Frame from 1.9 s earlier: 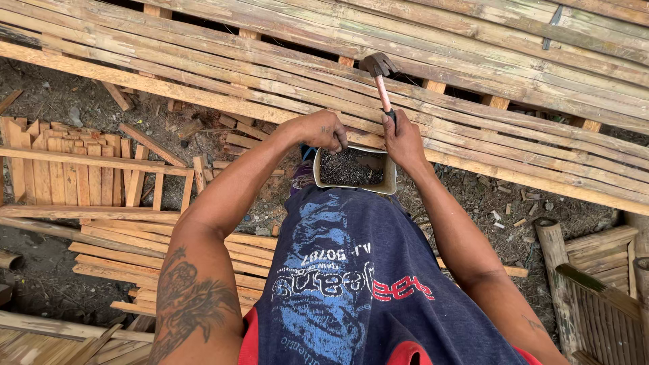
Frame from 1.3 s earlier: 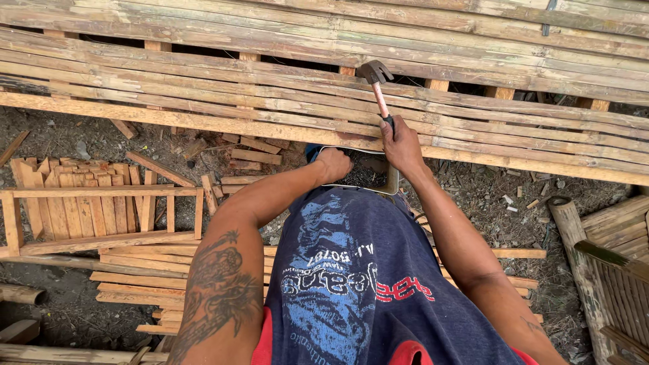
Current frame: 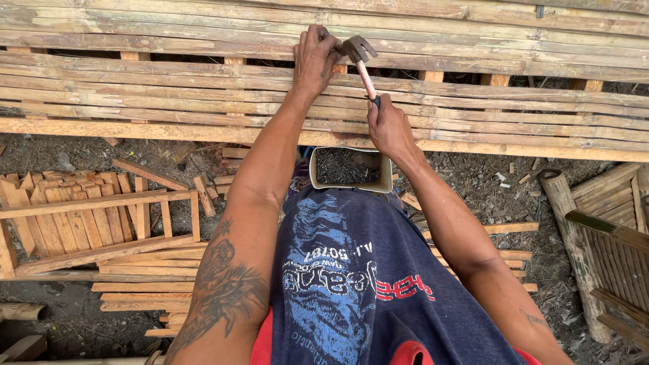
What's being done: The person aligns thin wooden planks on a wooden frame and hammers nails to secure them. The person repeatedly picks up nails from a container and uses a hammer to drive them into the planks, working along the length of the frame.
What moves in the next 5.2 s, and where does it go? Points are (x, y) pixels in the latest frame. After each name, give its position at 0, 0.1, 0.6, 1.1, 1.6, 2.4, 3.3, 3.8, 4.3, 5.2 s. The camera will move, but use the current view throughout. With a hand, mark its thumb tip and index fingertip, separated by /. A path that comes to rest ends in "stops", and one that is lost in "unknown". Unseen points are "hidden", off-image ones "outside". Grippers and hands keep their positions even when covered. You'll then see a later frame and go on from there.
claw hammer with pink handle: (365, 74) (373, 67) (403, 76) (367, 72) (326, 94) (289, 91) (251, 37) (246, 62) (247, 28) (275, 75)
left hand: (339, 57)/(340, 51) (334, 56)/(340, 53) (319, 55)/(335, 24) (327, 127)/(331, 125) (320, 171)/(317, 172) (301, 177)/(304, 169) (235, 54)/(230, 48) (233, 54)/(227, 49) (217, 59)/(209, 50) (299, 177)/(303, 175)
right hand: (374, 102)/(381, 104) (379, 105)/(385, 109) (386, 102)/(386, 98) (370, 103)/(379, 108) (333, 123)/(342, 123) (300, 117)/(311, 121) (268, 76)/(278, 74) (271, 82)/(280, 81) (266, 68)/(271, 66) (294, 103)/(305, 102)

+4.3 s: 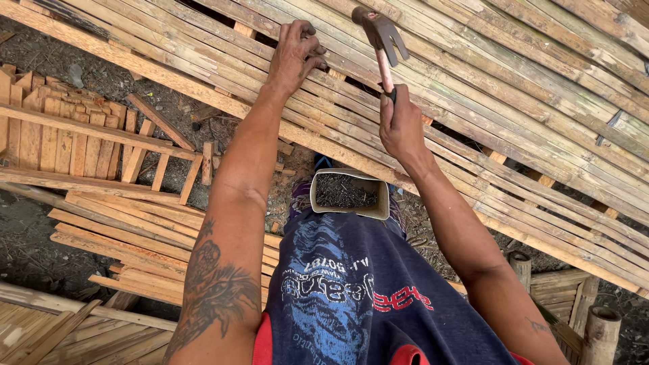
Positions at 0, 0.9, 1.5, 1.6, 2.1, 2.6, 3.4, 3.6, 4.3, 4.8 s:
claw hammer with pink handle: (384, 61) (377, 104) (359, 125) (352, 112) (280, 52) (263, 21) (285, 51) outside (367, 87) (488, 207)
left hand: (323, 64)/(321, 54) (348, 197)/(351, 196) (360, 217)/(357, 211) (357, 198)/(361, 191) (235, 19)/(231, 12) (245, 15)/(240, 10) (226, 16)/outside (228, 17)/outside (331, 128)/(335, 126) (382, 212)/(377, 210)
right hand: (385, 102)/(387, 100) (382, 135)/(390, 137) (367, 149)/(374, 149) (358, 139)/(366, 141) (290, 88)/(299, 92) (268, 57)/(280, 58) (259, 60)/(267, 38) (270, 47)/(282, 50) (359, 119)/(367, 126) (471, 225)/(470, 226)

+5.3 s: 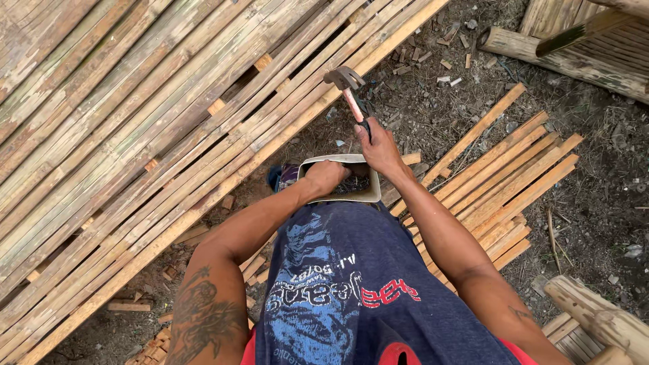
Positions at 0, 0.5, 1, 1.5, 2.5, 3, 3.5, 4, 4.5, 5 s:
claw hammer with pink handle: (353, 101) (399, 53) outside outside outside outside outside outside outside outside
left hand: (339, 178)/(340, 177) (384, 85)/(389, 82) outside (326, 12)/outside outside outside outside outside outside (406, 83)/(409, 85)
right hand: (356, 127)/(364, 130) (399, 81)/(404, 87) (418, 19)/(427, 25) outside outside outside outside outside outside outside

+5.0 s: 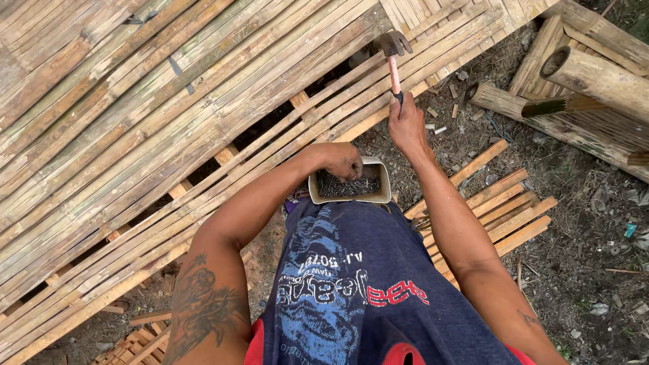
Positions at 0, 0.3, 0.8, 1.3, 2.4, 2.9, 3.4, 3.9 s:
claw hammer with pink handle: (393, 68) (365, 84) (349, 98) (329, 99) (297, 81) (314, 68) (286, 117) (229, 164)
left hand: (350, 177)/(355, 177) (331, 182)/(327, 184) (334, 188)/(346, 178) (284, 87)/(284, 82) (263, 98)/(268, 70) (256, 104)/(259, 73) (315, 192)/(318, 193) (276, 231)/(274, 229)
right hand: (392, 98)/(398, 104) (369, 112)/(376, 114) (355, 124)/(362, 129) (339, 124)/(349, 128) (317, 116)/(327, 117) (323, 107)/(325, 100) (304, 138)/(312, 136) (246, 185)/(258, 182)

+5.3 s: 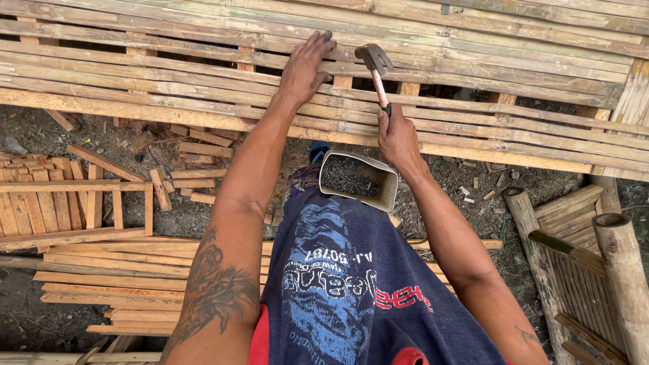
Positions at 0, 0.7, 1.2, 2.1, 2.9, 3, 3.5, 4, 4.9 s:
claw hammer with pink handle: (378, 81) (399, 72) (358, 88) (402, 118) (428, 125) (431, 125) (460, 103) (440, 103) (422, 113)
small metal nail: hidden hidden hidden hidden hidden (388, 134) (414, 75) hidden hidden
left hand: (330, 71)/(334, 41) (323, 69)/(325, 39) (326, 79)/(327, 50) (332, 167)/(327, 167) (362, 170)/(370, 169) (384, 136)/(390, 133) (415, 77)/(415, 75) (388, 83)/(405, 52) (359, 194)/(360, 193)
right hand: (379, 111)/(386, 112) (376, 96)/(383, 95) (381, 112)/(382, 105) (396, 144)/(399, 147) (424, 149)/(424, 157) (425, 149)/(425, 156) (447, 137)/(447, 131) (443, 126)/(447, 123) (423, 139)/(426, 144)

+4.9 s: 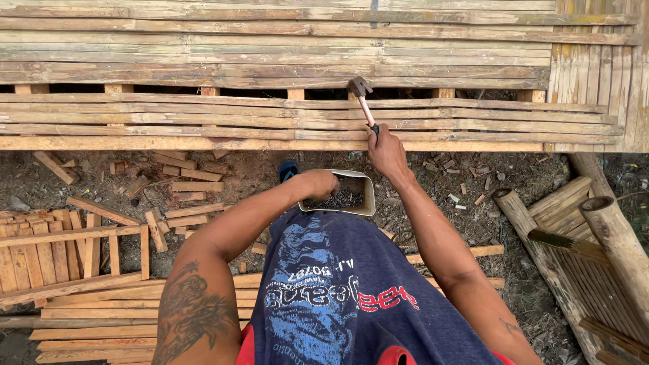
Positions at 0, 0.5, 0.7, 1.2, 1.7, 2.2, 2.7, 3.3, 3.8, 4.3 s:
claw hammer with pink handle: (365, 105) (297, 131) (268, 120) (201, 77) (193, 86) (203, 66) (203, 90) (200, 114) (155, 106) (85, 65)
small metal nail: hidden hidden (282, 169) (190, 71) hidden hidden hidden hidden hidden hidden
left hand: (328, 194)/(329, 194) (308, 193)/(310, 192) (273, 176)/(278, 168) (192, 75)/(189, 70) (196, 78)/(193, 73) (172, 84)/(180, 73) (171, 95)/(177, 75) (238, 192)/(238, 194) (202, 192)/(202, 193) (86, 117)/(92, 103)
right hand: (370, 128)/(376, 134) (308, 155)/(318, 156) (278, 144)/(286, 147) (209, 111)/(219, 112) (205, 109)/(218, 112) (210, 103)/(221, 104) (217, 112)/(228, 109) (212, 136)/(226, 138) (165, 127)/(181, 128) (98, 94)/(114, 100)

